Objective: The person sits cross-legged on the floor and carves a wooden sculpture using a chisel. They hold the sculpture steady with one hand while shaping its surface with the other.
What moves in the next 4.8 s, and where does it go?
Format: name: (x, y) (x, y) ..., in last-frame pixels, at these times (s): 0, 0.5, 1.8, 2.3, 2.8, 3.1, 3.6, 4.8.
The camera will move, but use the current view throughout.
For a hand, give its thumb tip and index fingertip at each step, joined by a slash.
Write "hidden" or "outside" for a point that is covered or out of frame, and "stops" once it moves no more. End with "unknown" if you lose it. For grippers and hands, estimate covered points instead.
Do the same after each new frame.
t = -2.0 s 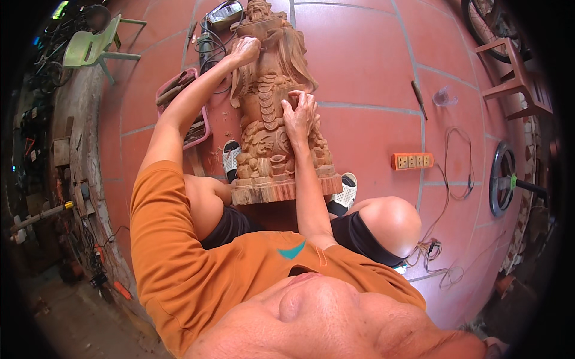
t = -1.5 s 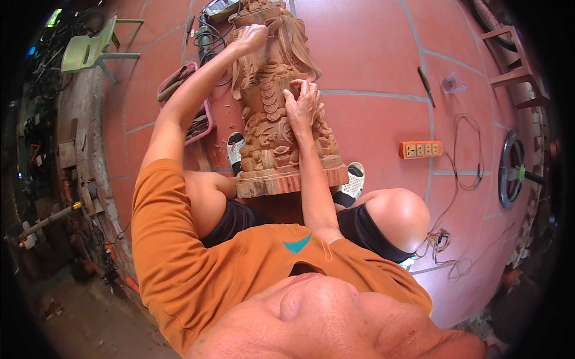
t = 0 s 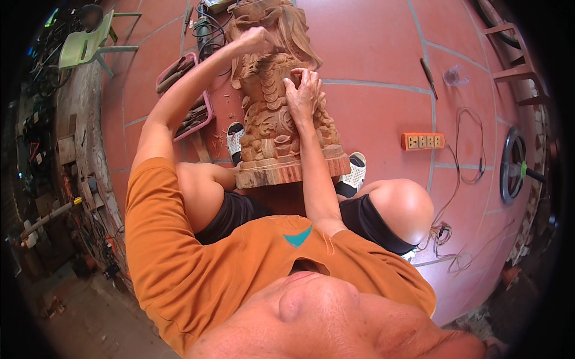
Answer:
wooden-handled carving chisel: (270, 43) (276, 49) (272, 48) (276, 51) (277, 51) (264, 27) (266, 26) (272, 19)
left hand: (271, 44)/(271, 43) (272, 48)/(274, 48) (269, 46)/(274, 45) (268, 49)/(275, 47) (269, 49)/(275, 47) (262, 29)/(267, 27) (261, 30)/(267, 27) (269, 22)/(272, 19)

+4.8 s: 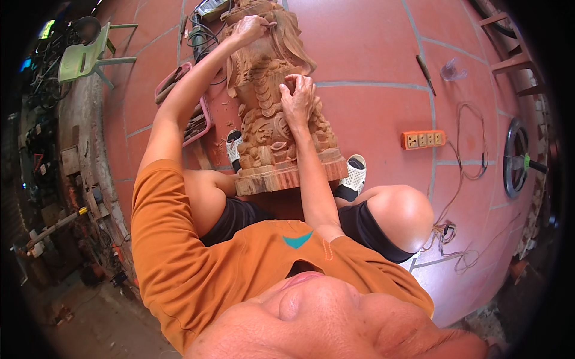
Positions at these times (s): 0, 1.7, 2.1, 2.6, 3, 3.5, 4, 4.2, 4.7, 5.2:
wooden-handled carving chisel: (268, 24) (276, 30) (284, 11) (294, 12) (305, 22) (298, 24) (297, 27) (291, 29) (273, 11) (289, 16)
left hand: (265, 28)/(268, 25) (269, 31)/(279, 30) (285, 17)/(282, 20) (286, 28)/(286, 27) (299, 38)/(294, 37) (301, 37)/(296, 38) (310, 46)/(300, 43) (299, 46)/(295, 46) (276, 30)/(275, 29) (290, 31)/(287, 32)

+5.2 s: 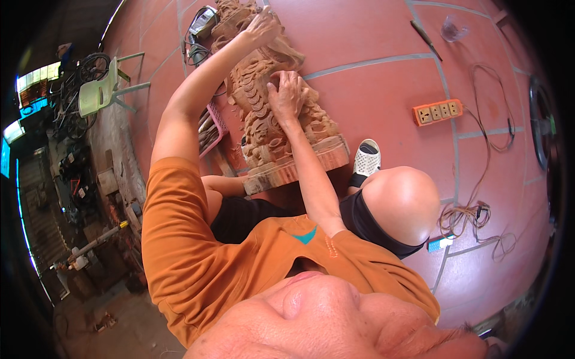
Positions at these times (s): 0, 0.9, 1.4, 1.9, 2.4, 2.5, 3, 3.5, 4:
wooden-handled carving chisel: (264, 17) (254, 65) (278, 79) outside (305, 42) (305, 43) (299, 38) (308, 49) (310, 51)
left hand: (271, 31)/(268, 33) (245, 70)/(254, 59) (257, 88)/(261, 77) (264, 82)/(263, 70) (264, 89)/(261, 76) stops
right hand: (270, 85)/(276, 77) (272, 83)/(277, 78) (281, 57)/(281, 54) (275, 6)/(282, 0) (287, 43)/(290, 40) (286, 45)/(289, 42) (276, 36)/(282, 34) (282, 43)/(288, 42) (284, 45)/(291, 43)

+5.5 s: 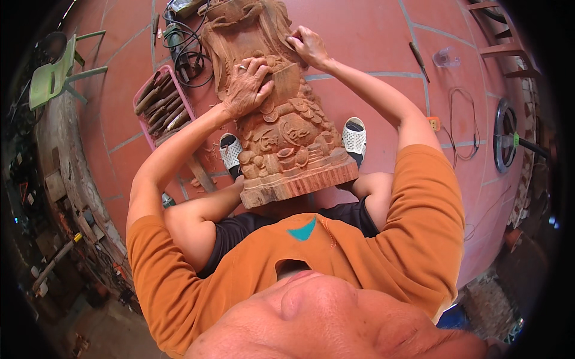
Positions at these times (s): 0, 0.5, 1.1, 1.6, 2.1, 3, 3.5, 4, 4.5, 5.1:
wooden-handled carving chisel: (308, 47) (299, 36) (296, 28) (298, 29) (320, 58) (302, 38) (313, 50) (313, 51) (298, 36) (295, 29)
right hand: (288, 38)/(293, 37) (283, 30)/(288, 30) (278, 22)/(283, 21) (280, 24)/(286, 23) (301, 51)/(307, 49) (283, 30)/(289, 28) (296, 45)/(301, 44) (295, 46)/(300, 46) (282, 31)/(287, 29) (279, 25)/(285, 23)

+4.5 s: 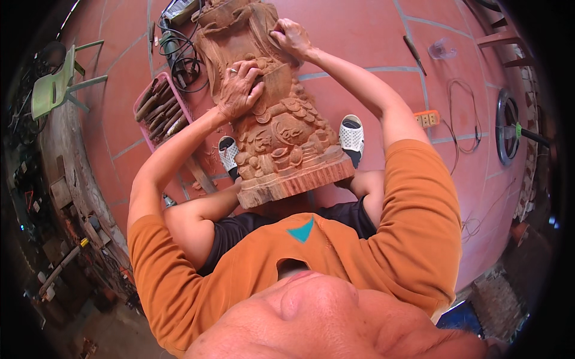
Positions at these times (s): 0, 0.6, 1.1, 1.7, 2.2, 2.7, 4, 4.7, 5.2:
wooden-handled carving chisel: (288, 37) (286, 30) (288, 32) (288, 35) (288, 34) (285, 32) (288, 36) (286, 25) (295, 31)
right hand: (272, 33)/(277, 31) (270, 27)/(276, 25) (270, 30)/(276, 29) (269, 32)/(274, 31) (270, 30)/(274, 30) (269, 26)/(273, 26) (269, 34)/(275, 35) (267, 18)/(268, 18) (266, 27)/(269, 24)

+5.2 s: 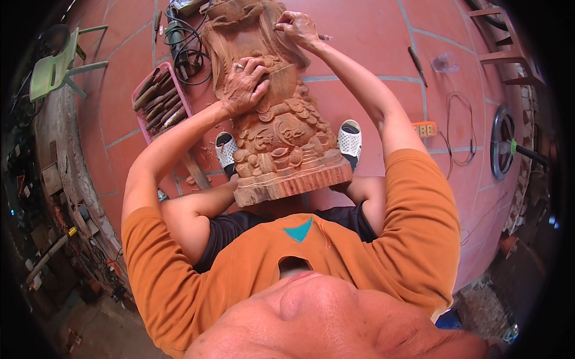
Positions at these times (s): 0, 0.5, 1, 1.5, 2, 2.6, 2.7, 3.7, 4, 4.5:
wooden-handled carving chisel: (304, 32) (293, 32) (293, 32) (294, 27) (293, 27) (292, 31) (293, 31) (294, 27) (297, 22) (296, 33)
right hand: (275, 25)/(279, 23) (274, 26)/(278, 25) (273, 28)/(277, 27) (274, 24)/(278, 24) (274, 26)/(278, 27) (275, 30)/(278, 30) (276, 30)/(279, 30) (278, 28)/(280, 28) (280, 19)/(284, 21) (283, 38)/(284, 35)

